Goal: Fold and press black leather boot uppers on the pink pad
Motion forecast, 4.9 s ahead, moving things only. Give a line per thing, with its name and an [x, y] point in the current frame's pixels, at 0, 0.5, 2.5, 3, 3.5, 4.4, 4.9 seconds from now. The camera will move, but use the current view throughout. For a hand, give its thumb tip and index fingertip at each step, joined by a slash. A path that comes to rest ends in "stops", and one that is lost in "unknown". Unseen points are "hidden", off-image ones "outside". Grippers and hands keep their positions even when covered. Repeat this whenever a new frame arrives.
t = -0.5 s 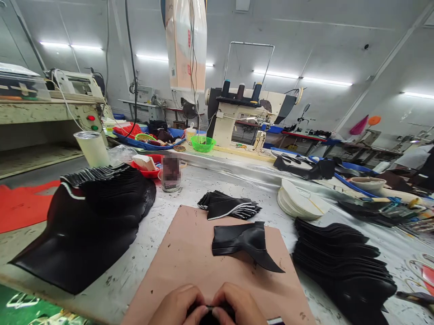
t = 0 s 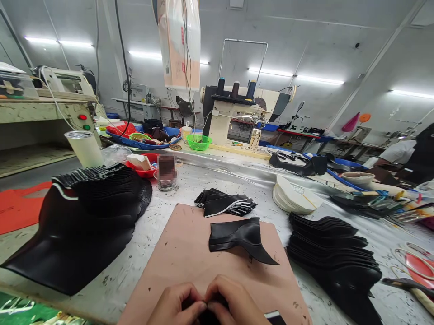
large black leather boot piece: [207, 316] [208, 316] hidden hidden hidden outside outside
pointed black leather panel: [241, 237] [241, 237] [241, 237] [238, 233] [232, 260] [236, 267] [236, 266]

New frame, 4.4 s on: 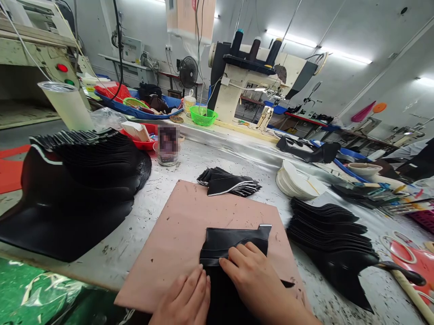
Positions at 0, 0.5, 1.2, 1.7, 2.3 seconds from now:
large black leather boot piece: [224, 302] [229, 304] [254, 312] [266, 319] outside
left hand: [208, 301]/[211, 281] outside/[212, 281] [232, 304]/[227, 266] [233, 292]/[234, 264] [256, 324]/[249, 270]
right hand: [227, 264]/[223, 268] [235, 269]/[233, 275] [271, 279]/[269, 262] [273, 275]/[254, 256] [263, 263]/[256, 252]

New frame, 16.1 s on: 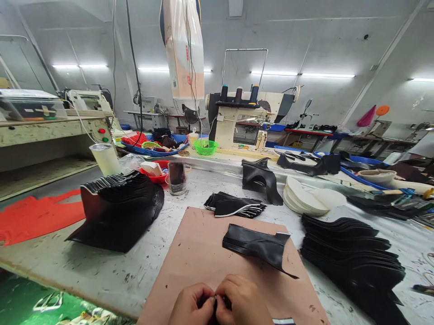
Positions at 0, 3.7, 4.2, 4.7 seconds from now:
pointed black leather panel: [258, 246] [240, 264] [244, 268] [249, 266]
large black leather boot piece: [217, 311] outside outside outside
left hand: [216, 296]/[217, 306] outside/[226, 311] outside/[226, 309] outside/[230, 301]
right hand: [224, 298]/[217, 302] [243, 291]/[228, 277] [276, 282]/[277, 281] [274, 291]/[272, 280]

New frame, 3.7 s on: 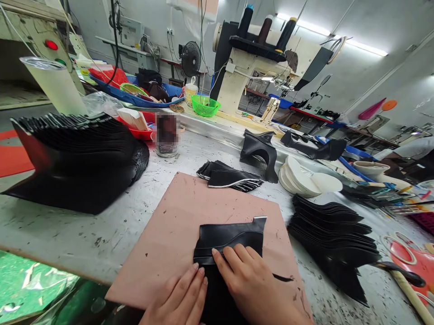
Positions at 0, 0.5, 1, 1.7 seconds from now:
large black leather boot piece: [220, 300] [240, 301] [245, 308] [263, 316]
left hand: [205, 309]/[208, 282] [204, 309]/[208, 282] [211, 307]/[214, 274] [238, 320]/[231, 261]
right hand: [228, 265]/[214, 252] [264, 258]/[262, 255] [263, 267]/[257, 254] [259, 257]/[253, 246]

